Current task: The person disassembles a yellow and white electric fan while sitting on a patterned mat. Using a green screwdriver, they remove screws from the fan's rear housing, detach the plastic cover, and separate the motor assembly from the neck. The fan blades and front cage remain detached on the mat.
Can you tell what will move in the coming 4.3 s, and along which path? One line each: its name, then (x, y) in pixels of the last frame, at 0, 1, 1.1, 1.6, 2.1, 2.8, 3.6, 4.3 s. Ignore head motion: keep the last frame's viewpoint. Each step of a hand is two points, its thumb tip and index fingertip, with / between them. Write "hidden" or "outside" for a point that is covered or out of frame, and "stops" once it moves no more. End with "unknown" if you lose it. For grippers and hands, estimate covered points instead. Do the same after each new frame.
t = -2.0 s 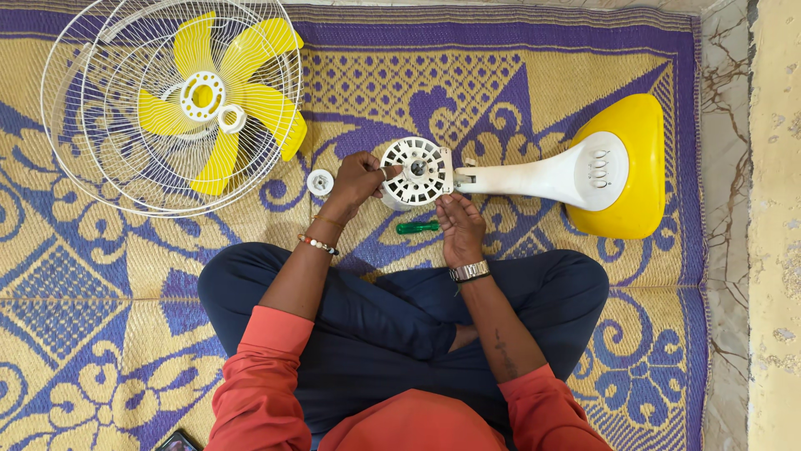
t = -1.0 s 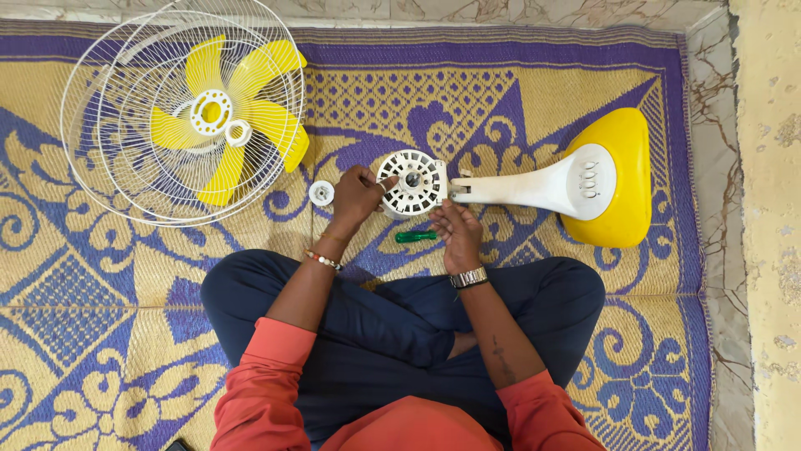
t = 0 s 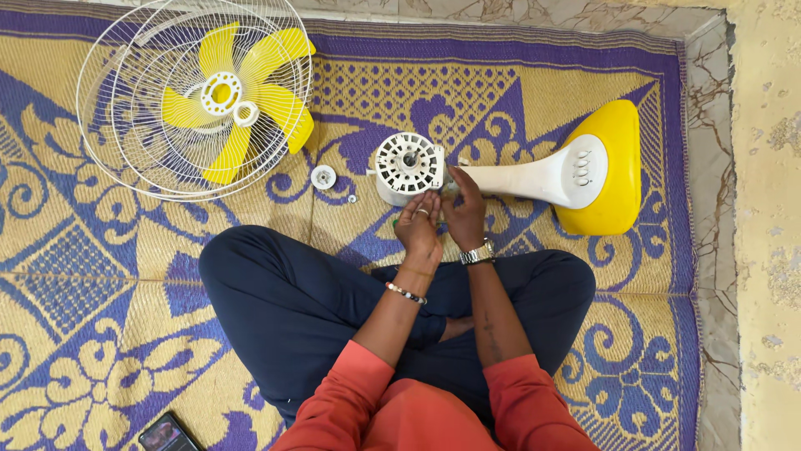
green-handled screwdriver: (397, 224) (397, 224) (397, 224) (397, 224) (397, 224) (413, 195) (385, 140) (387, 136)
white slotted round motor cover: (409, 164) (409, 164) (409, 164) (409, 164) (409, 164) (409, 164) (412, 139) (411, 137)
yellow and white fan stand with motor: (544, 179) (544, 179) (544, 179) (544, 179) (544, 179) (544, 179) (548, 163) (547, 160)
left hand: (428, 198)/(427, 193) (427, 181)/(423, 187) (426, 181)/(423, 187) (420, 188)/(419, 191) (375, 192)/(385, 191) (399, 174)/(394, 181) (427, 160)/(404, 120) (426, 149)/(415, 123)
right hand: (449, 195)/(452, 169) (437, 190)/(442, 168) (437, 191)/(443, 168) (461, 191)/(463, 187) (440, 208)/(448, 232) (461, 199)/(456, 199) (418, 202)/(417, 209) (429, 193)/(427, 201)

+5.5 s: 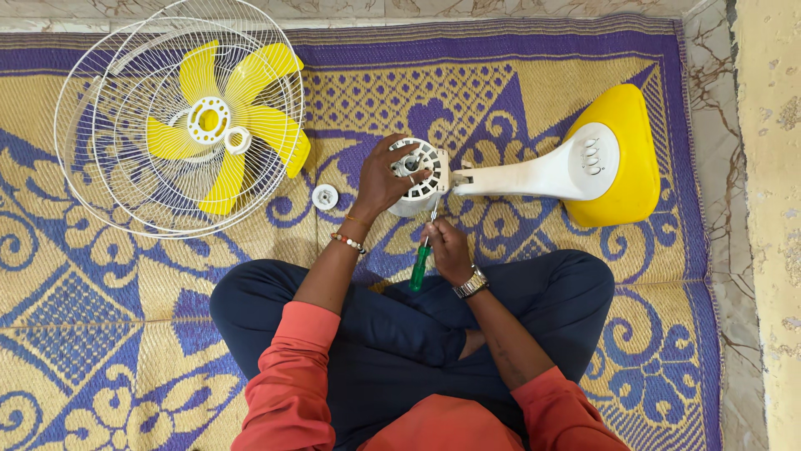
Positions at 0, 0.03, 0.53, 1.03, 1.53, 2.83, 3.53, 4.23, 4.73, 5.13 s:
green-handled screwdriver: (425, 246) (426, 244) (444, 248) (429, 239) (429, 234) (422, 256) (409, 240) (412, 236) (411, 235) (415, 269)
left hand: (429, 177)/(415, 148) (429, 177)/(415, 148) (421, 215)/(415, 150) (421, 201)/(413, 145) (420, 202)/(414, 146) (404, 218)/(419, 156) stops
right hand: (429, 225)/(426, 234) (429, 224)/(426, 234) (441, 221)/(438, 236) (431, 225)/(428, 232) (432, 218)/(428, 224) (420, 239)/(418, 244) (409, 236)/(406, 243) (416, 230)/(409, 230) (411, 232)/(403, 236) (411, 239)/(401, 246)

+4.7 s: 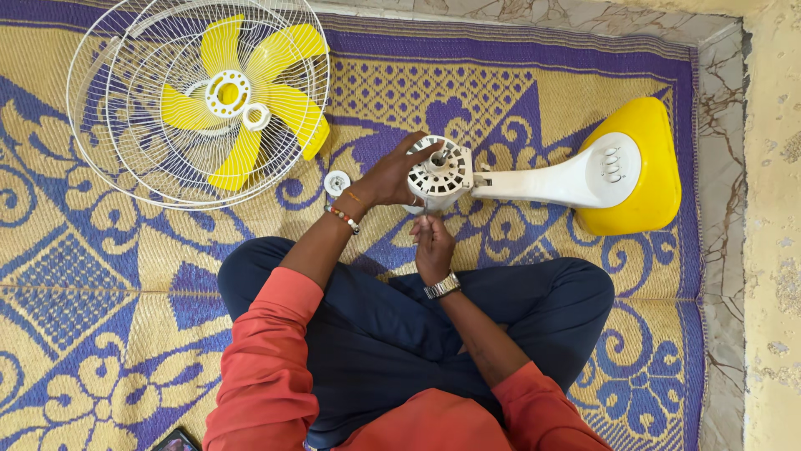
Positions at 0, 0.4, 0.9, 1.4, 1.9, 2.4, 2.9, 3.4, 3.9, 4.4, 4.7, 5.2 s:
green-handled screwdriver: (424, 220) (425, 253) (488, 221) (492, 175) (487, 170) (510, 140) (481, 143) (463, 144) (463, 149) (473, 117) (471, 138) (478, 131)
white slotted round motor cover: (439, 165) (437, 168) (437, 172) (439, 164) (439, 167) (442, 190) (442, 195) stops
left hand: (417, 211)/(441, 144) (421, 209)/(441, 145) (427, 216)/(438, 140) (447, 198)/(438, 124) (436, 202)/(443, 124) (442, 223)/(446, 155) (445, 225)/(445, 162) stops
right hand: (423, 218)/(414, 221) (424, 224)/(413, 231) (486, 203)/(476, 210) (490, 172)/(487, 173) (485, 170)/(480, 171) (477, 155)/(488, 156) (457, 166)/(479, 170) (448, 166)/(469, 164) (449, 171)/(468, 170) (457, 160)/(472, 157) stops

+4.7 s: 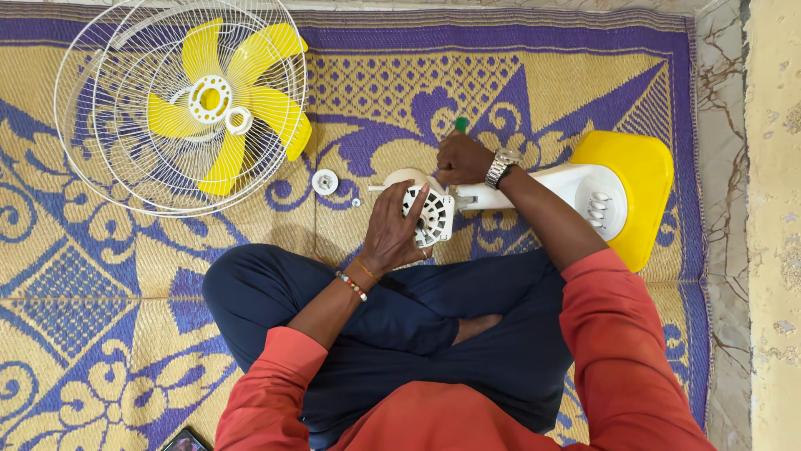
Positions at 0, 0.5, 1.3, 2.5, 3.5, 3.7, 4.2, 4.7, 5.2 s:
green-handled screwdriver: (456, 144) (460, 141) (436, 148) (437, 130) (466, 277) (448, 260) (430, 217) stops
white slotted round motor cover: (427, 215) (425, 216) (423, 216) (426, 214) (423, 184) (424, 182) (424, 179) (425, 174) (429, 173)
yellow and white fan stand with motor: (559, 192) (559, 196) (554, 198) (555, 203) (562, 188) (561, 182) (558, 174) (557, 167) (560, 165)
left hand: (429, 243)/(426, 186) (430, 245)/(422, 185) (434, 243)/(411, 182) (440, 240)/(398, 183) (398, 227)/(388, 145) (415, 224)/(402, 146) (430, 219)/(414, 140) (438, 209)/(417, 132) (436, 209)/(420, 132)
right hand: (441, 175)/(461, 172) (440, 173)/(459, 171) (421, 160)/(442, 164) (422, 152)/(438, 157) (433, 238)/(448, 252) (420, 239)/(431, 243) (427, 227)/(434, 223) (418, 209)/(451, 162) (418, 208)/(444, 164)

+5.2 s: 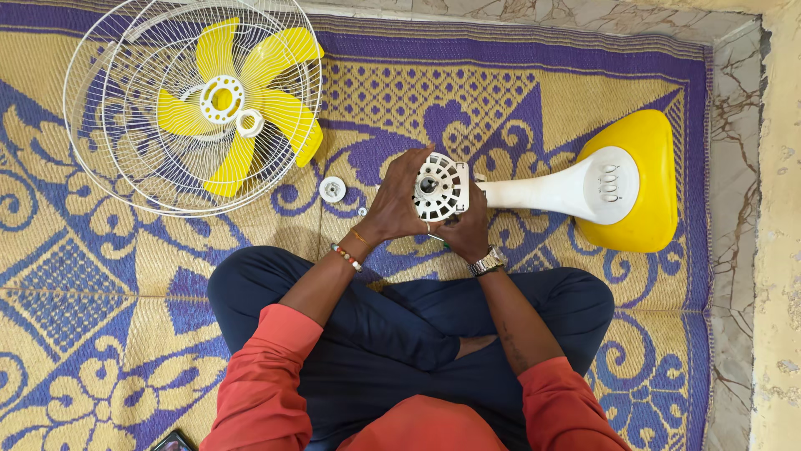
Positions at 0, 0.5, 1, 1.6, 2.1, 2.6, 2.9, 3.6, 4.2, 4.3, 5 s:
white slotted round motor cover: (437, 188) (437, 186) (432, 186) (430, 186) (430, 187) (437, 189) (445, 187) (437, 140) (377, 120) (376, 126) (373, 146)
left hand: (441, 224)/(431, 146) (442, 226)/(431, 144) (412, 230)/(409, 169) (384, 169)/(393, 175) (402, 169)/(397, 184) (412, 169)/(398, 182) (415, 169)/(411, 163) (404, 155)/(404, 151) (366, 142)/(364, 143) (365, 145)/(366, 145) (373, 162)/(379, 162)
right hand: (422, 220)/(451, 178) (418, 224)/(456, 175) (429, 229)/(477, 160) (428, 226)/(472, 158) (425, 226)/(466, 165) (445, 211)/(471, 169) (461, 202)/(478, 172) (486, 196)/(484, 180) (475, 196)/(475, 189) stops

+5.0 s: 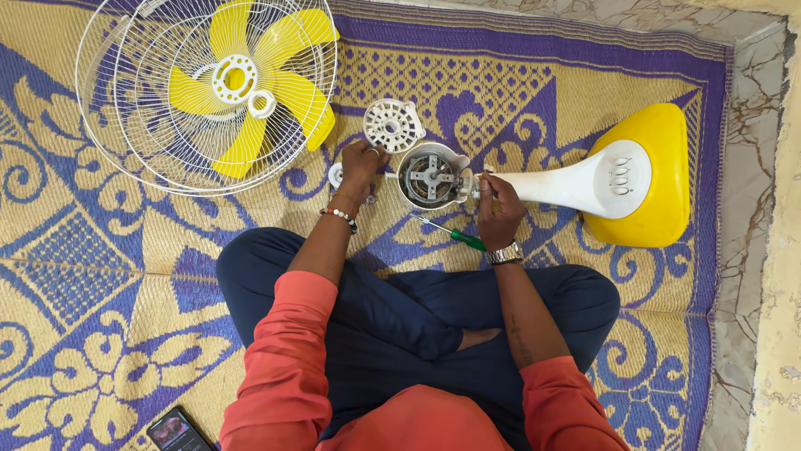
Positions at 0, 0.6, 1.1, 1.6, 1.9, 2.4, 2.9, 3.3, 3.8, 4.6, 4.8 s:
yellow and white fan stand with motor: (579, 185) (576, 190) (563, 193) (564, 182) (563, 183) (565, 188) (570, 193) (572, 189) (580, 193) (592, 198) (593, 199)
left hand: (381, 146)/(387, 146) (390, 154)/(390, 141) (412, 232)/(404, 150) (415, 221)/(411, 146) (416, 222)/(415, 147) (410, 217)/(419, 151) (407, 215)/(417, 149) (409, 213)/(421, 147) (401, 215)/(412, 141) (408, 211)/(409, 147) (409, 212)/(408, 146)
right hand: (485, 181)/(485, 175) (488, 183)/(487, 177) (458, 209)/(461, 175) (447, 194)/(460, 170) (452, 192)/(460, 169) (454, 189)/(463, 173) (455, 184)/(466, 173) (454, 183)/(467, 173) (466, 183)/(479, 174) (468, 192)/(493, 177) (470, 191)/(494, 176)

